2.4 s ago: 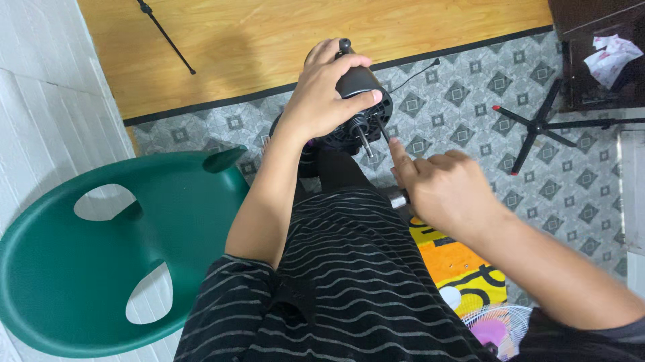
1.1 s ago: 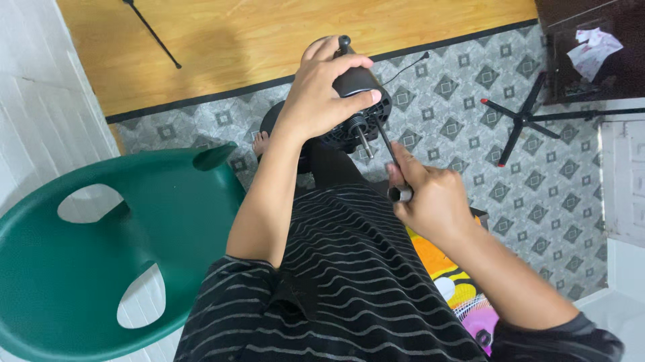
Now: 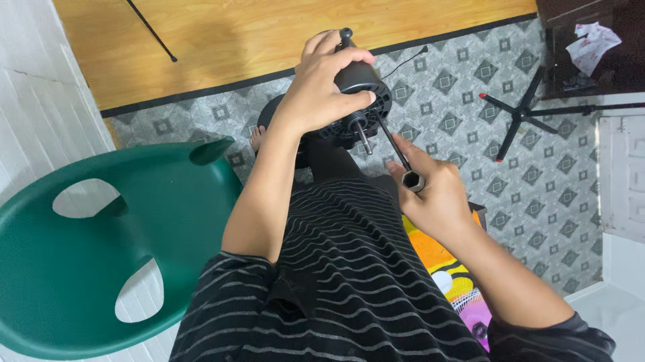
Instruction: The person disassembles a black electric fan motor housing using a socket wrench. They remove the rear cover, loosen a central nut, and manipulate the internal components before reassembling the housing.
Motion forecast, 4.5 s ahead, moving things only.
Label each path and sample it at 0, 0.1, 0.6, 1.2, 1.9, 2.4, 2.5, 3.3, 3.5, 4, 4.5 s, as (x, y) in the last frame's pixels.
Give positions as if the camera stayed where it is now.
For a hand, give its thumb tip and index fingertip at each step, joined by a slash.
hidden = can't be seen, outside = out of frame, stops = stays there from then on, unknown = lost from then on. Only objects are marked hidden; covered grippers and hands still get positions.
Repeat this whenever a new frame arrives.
black fan motor housing: (358, 95) (358, 93) (358, 91) (359, 79) (359, 79) (359, 79) (359, 79) (359, 79) (359, 79) (359, 79) (342, 50)
metal T-handle socket wrench: (401, 158) (401, 159) (400, 173) (397, 226) (384, 164) (355, 195) (353, 199) (319, 201) (320, 198) (292, 138) (303, 125)
left hand: (367, 103)/(370, 66) (365, 104)/(369, 66) (362, 102)/(366, 60) (386, 193)/(390, 196) (388, 165)/(381, 186) (359, 176)/(366, 200) (353, 174)/(367, 200) (331, 169)/(337, 174) (330, 166)/(334, 172) (288, 96)/(308, 95) (296, 70)/(325, 93)
right hand: (393, 170)/(396, 139) (392, 169)/(395, 142) (378, 175)/(383, 143) (386, 237)/(395, 225) (424, 265)/(426, 264) (453, 243)/(452, 251) (454, 231)/(452, 236) (349, 184)/(347, 175) (347, 182)/(349, 174) (405, 121)/(405, 120) (370, 23)/(366, 30)

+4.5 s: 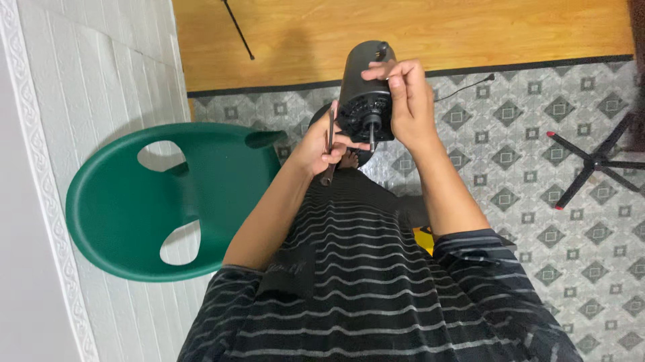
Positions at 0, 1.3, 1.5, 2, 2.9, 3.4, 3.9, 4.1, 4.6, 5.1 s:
black fan motor housing: (369, 90) (368, 108) (371, 112) (370, 120) stops
metal T-handle socket wrench: (330, 149) (323, 142) (324, 149) (312, 192) (328, 195) (336, 197) (351, 218) (352, 216) (354, 217) (352, 212)
left hand: (331, 101)/(356, 124) (326, 98)/(336, 96) (326, 108)/(341, 99) (318, 165)/(325, 162) (334, 163)/(340, 168) (337, 162)/(345, 164) (339, 154)/(341, 158) stops
right hand: (392, 71)/(390, 76) (407, 78)/(404, 67) (414, 76)/(413, 78) (411, 184)/(412, 185) (335, 210)/(349, 189) (332, 228)/(346, 191) (344, 245)/(340, 232) (349, 244)/(347, 237) (353, 240)/(351, 237) (351, 234)/(348, 232)

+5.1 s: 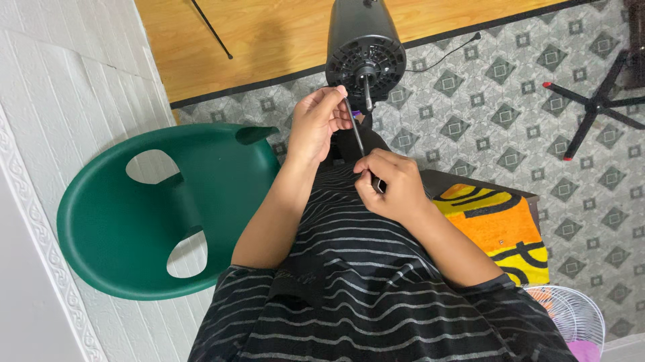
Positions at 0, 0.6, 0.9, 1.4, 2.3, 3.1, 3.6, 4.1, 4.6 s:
metal T-handle socket wrench: (362, 151) (361, 149) (369, 139) (395, 133) (374, 127) (365, 148) (361, 149) (352, 146) (351, 141)
left hand: (340, 89)/(343, 98) (340, 88)/(343, 97) (333, 93)/(337, 95) (366, 139)/(367, 138) (355, 138)/(365, 133) (336, 96)/(349, 98) (338, 97)/(351, 99) (341, 89)/(352, 95) (339, 86)/(349, 93)
right hand: (364, 172)/(361, 170) (363, 173)/(361, 170) (368, 161)/(362, 150) (368, 147)/(380, 142) (366, 146)/(367, 139) (365, 170)/(356, 152) (356, 169)/(351, 152) (333, 170)/(336, 154) (326, 166)/(332, 155)

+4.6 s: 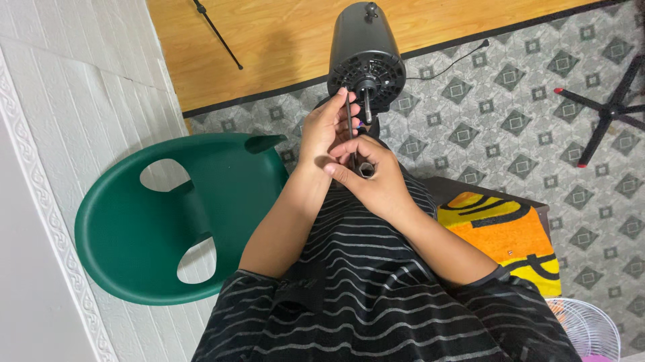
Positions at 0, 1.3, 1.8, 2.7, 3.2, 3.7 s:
metal T-handle socket wrench: (354, 144) (341, 138) (363, 141) (351, 144) (350, 150) (343, 151)
left hand: (341, 91)/(352, 97) (344, 103)/(348, 112) (351, 107)/(364, 109) (340, 111)/(358, 108) (344, 109)/(348, 118) (335, 105)/(353, 112)
right hand: (328, 169)/(335, 158) (340, 181)/(338, 142) (349, 168)/(376, 176) (345, 167)/(360, 145) (358, 170)/(376, 152) (333, 174)/(352, 153)

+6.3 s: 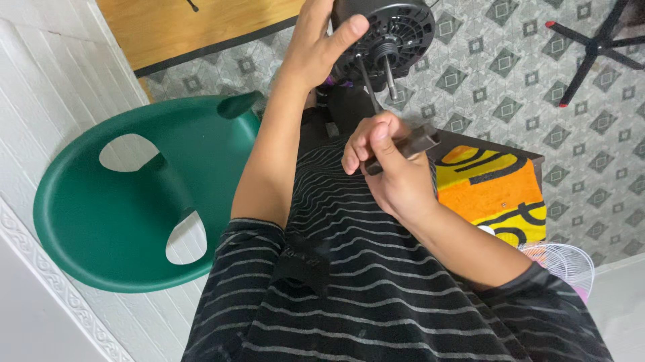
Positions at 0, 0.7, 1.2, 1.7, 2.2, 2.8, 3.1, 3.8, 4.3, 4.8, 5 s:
black fan motor housing: (387, 30) (362, 16) (362, 16) (362, 16) (362, 16) (368, 13) (337, 23) (338, 28) (342, 26) (334, 25) (332, 27)
metal T-handle socket wrench: (388, 131) (362, 132) (361, 128) (360, 126) (364, 116) (375, 119) (378, 127) (377, 131) (401, 134) (394, 128) (382, 111)
left hand: (356, 21)/outside (344, 93)/(352, 98) (350, 81)/(354, 93) (349, 82)/(359, 92) (326, 73)/(317, 34) (375, 75)/(363, 54) (371, 75)/(357, 57) outside outside outside outside
right hand: (381, 125)/(366, 135) (364, 166)/(349, 110) (352, 150)/(368, 164) (327, 198)/(353, 159) (377, 154)/(376, 83) (389, 161)/(373, 97) (396, 159)/(382, 99) (381, 144)/(374, 107) (424, 120)/(429, 93) (402, 141)/(390, 104) (410, 137)/(386, 100)

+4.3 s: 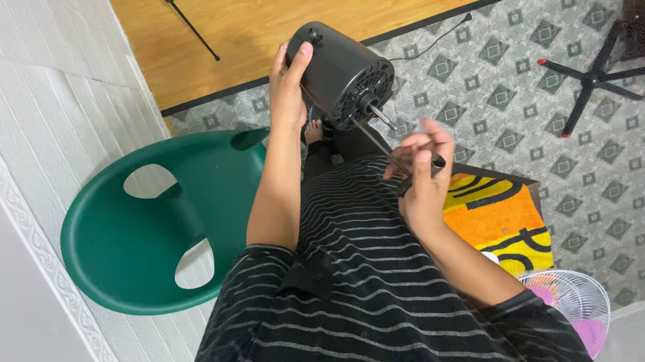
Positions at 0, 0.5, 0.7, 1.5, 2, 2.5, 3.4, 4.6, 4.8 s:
black fan motor housing: (342, 74) (338, 73) (337, 75) (337, 73) (334, 74) (335, 73) (329, 72) (339, 63) (334, 60)
metal T-handle socket wrench: (398, 161) (391, 155) (380, 141) (379, 144) (392, 157) (374, 135) (375, 145) (392, 142) (380, 132)
left hand: (305, 48)/(307, 36) (302, 47)/(305, 37) (301, 47)/(303, 36) (297, 47)/(300, 36) (295, 49)/(297, 40) (296, 47)/(297, 36) (291, 49)/(294, 37) (338, 110)/(288, 44) (332, 104)/(282, 59)
right hand: (418, 149)/(422, 125) (399, 167)/(386, 135) (407, 164)/(383, 131) (396, 171)/(386, 135) (394, 163)/(377, 140) (397, 159)/(378, 133) (400, 167)/(373, 135) (387, 146)/(386, 126) (394, 153)/(384, 123)

